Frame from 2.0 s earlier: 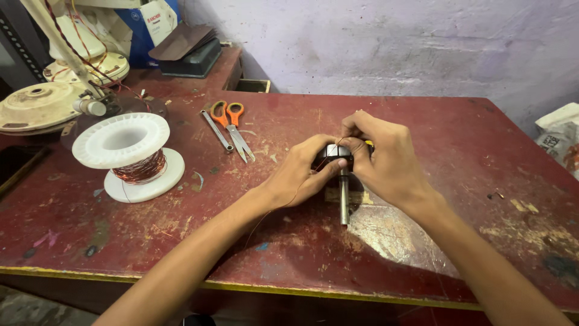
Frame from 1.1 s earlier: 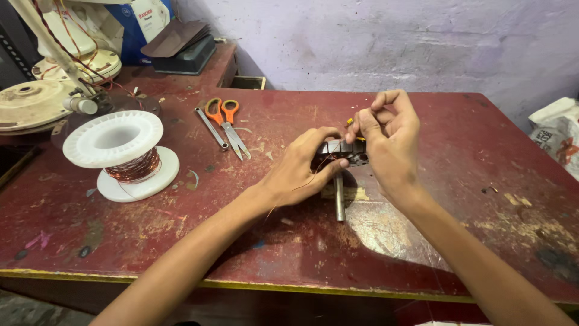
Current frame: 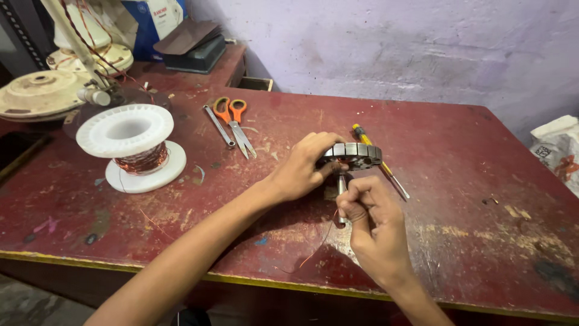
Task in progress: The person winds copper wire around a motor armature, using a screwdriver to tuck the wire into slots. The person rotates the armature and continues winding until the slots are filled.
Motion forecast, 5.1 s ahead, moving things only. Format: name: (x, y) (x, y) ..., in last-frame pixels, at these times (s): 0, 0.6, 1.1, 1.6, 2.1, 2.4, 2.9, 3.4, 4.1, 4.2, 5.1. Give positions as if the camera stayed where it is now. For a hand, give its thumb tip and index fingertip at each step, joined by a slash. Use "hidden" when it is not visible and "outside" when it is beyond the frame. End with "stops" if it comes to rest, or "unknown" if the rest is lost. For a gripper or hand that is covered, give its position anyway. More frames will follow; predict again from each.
metal motor armature with shaft: (346, 158) (343, 160) (344, 160) (342, 160) (342, 161) (344, 158) (341, 157) (337, 157) (332, 153) (333, 155) (334, 158)
loose strand of copper wire: (321, 241) (308, 258) (333, 221) (341, 226) (330, 245) (337, 242) (334, 238) (335, 235) stops
left hand: (340, 167)/(342, 146) (336, 168)/(343, 141) (330, 167)/(338, 144) (334, 166)/(333, 146) (332, 167)/(333, 143) (334, 164)/(332, 142) (331, 166)/(335, 139) (329, 164)/(330, 137) (330, 163)/(326, 134) (329, 163)/(325, 135) (331, 167)/(329, 141)
right hand: (344, 202)/(348, 201) (385, 201)/(382, 192) (347, 184)/(340, 177) (350, 235)/(343, 232) (351, 281)/(355, 282) (366, 108)/(368, 112) (345, 163)/(345, 139) (343, 164)/(345, 140) (333, 158)/(340, 135) (331, 158)/(338, 134) (330, 163)/(340, 141)

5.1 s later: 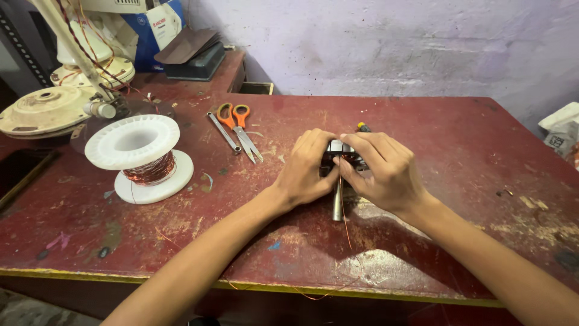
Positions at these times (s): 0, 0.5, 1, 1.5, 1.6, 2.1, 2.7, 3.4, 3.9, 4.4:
loose strand of copper wire: (346, 231) (341, 231) (340, 229) (326, 229) (325, 228) (325, 229) (317, 245) (310, 225) (309, 237) (307, 237)
right hand: (338, 161)/(347, 138) (340, 162)/(346, 138) (337, 162)/(341, 138) (338, 163)/(338, 149) (339, 163)/(336, 152) (336, 171)/(333, 163) (308, 241)/(309, 235) (339, 201)/(321, 194) (341, 173)/(338, 170) (306, 284)/(300, 276)

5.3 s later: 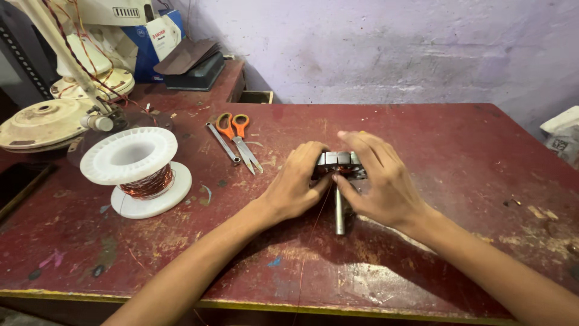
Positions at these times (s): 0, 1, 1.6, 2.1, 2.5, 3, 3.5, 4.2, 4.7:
loose strand of copper wire: (305, 246) (301, 259) stops
left hand: (327, 178)/(327, 152) (320, 181)/(327, 148) (338, 190)/(320, 185) (336, 193)/(324, 188) stops
right hand: (339, 179)/(342, 140) (344, 176)/(339, 147) (340, 178)/(341, 144) (337, 176)/(343, 143) (340, 172)/(348, 150) (344, 174)/(350, 143) (345, 173)/(355, 149) (343, 172)/(357, 149) (348, 171)/(355, 151)

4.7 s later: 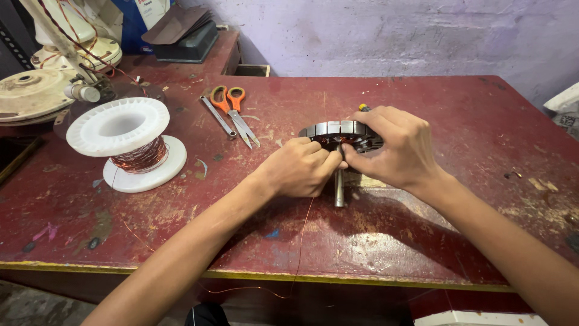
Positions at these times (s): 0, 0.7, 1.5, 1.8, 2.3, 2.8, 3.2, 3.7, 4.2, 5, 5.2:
loose strand of copper wire: (303, 230) (303, 230) (301, 229) (302, 229) (304, 230) (303, 229) (300, 229) (304, 229) (302, 228) (296, 220) (293, 220)
left hand: (337, 168)/(326, 162) (337, 167)/(325, 163) (338, 167)/(328, 160) (339, 168)/(329, 160) (338, 169)/(327, 164) (338, 167)/(326, 164) (338, 169)/(326, 165) (340, 166)/(327, 165) (334, 170)/(333, 161) (335, 150)/(330, 142) (336, 145)/(332, 136)
right hand: (349, 143)/(357, 121) (344, 145)/(354, 118) (341, 149)/(352, 120) (339, 149)/(352, 122) (342, 142)/(349, 126) (341, 145)/(348, 119) (341, 148)/(347, 123) (348, 145)/(355, 124) stops

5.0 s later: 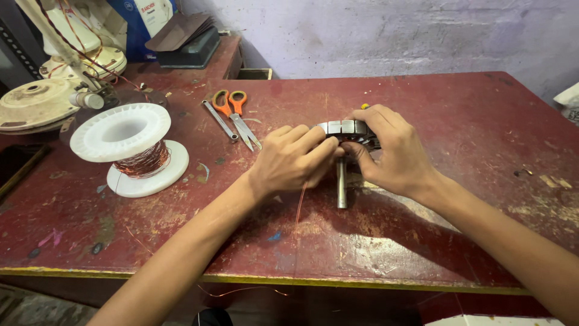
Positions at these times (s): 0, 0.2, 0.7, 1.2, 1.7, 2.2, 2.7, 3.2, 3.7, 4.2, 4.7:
loose strand of copper wire: (297, 225) (293, 224) (289, 221) (293, 218) (293, 216) (289, 216) (296, 218) (285, 217) (291, 206) (295, 204) (298, 209)
left hand: (335, 153)/(329, 145) (336, 148)/(331, 139) (333, 140)/(333, 126) (331, 144)/(332, 127) (330, 142)/(331, 128) (336, 135)/(331, 125) (334, 139)/(336, 128) (335, 129)/(331, 119) (315, 127)/(329, 115) (323, 117)/(325, 108) (343, 137)/(337, 122)
right hand: (351, 146)/(353, 120) (352, 146)/(353, 119) (346, 150)/(346, 120) (347, 152)/(345, 121) (344, 151)/(346, 120) (344, 151)/(346, 120) (349, 153)/(347, 119) (355, 147)/(346, 121) (352, 148)/(345, 121) (345, 154)/(343, 119) (338, 144)/(347, 123)

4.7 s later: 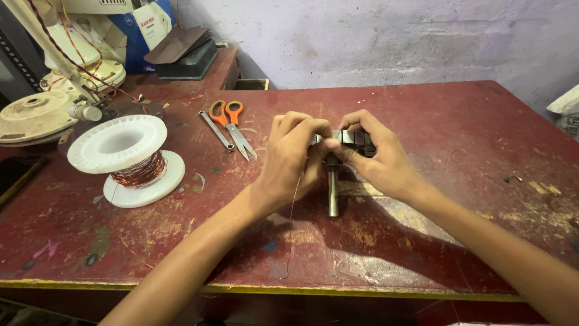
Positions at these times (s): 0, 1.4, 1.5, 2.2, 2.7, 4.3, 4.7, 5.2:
loose strand of copper wire: (292, 216) (289, 218) (285, 223) (316, 224) (322, 236) (310, 233) (308, 235) (301, 227)
left hand: (334, 144)/(328, 130) (323, 156)/(331, 127) (323, 158)/(331, 126) (321, 156)/(327, 126) (319, 158)/(319, 128) (324, 152)/(312, 127) (318, 157)/(314, 131) (317, 158)/(316, 131)
right hand: (331, 151)/(339, 131) (351, 159)/(346, 163) (350, 163)/(339, 168) (308, 281)/(296, 272) (353, 162)/(343, 160) outside/(308, 325) (340, 172)/(327, 163) (332, 160)/(332, 157)

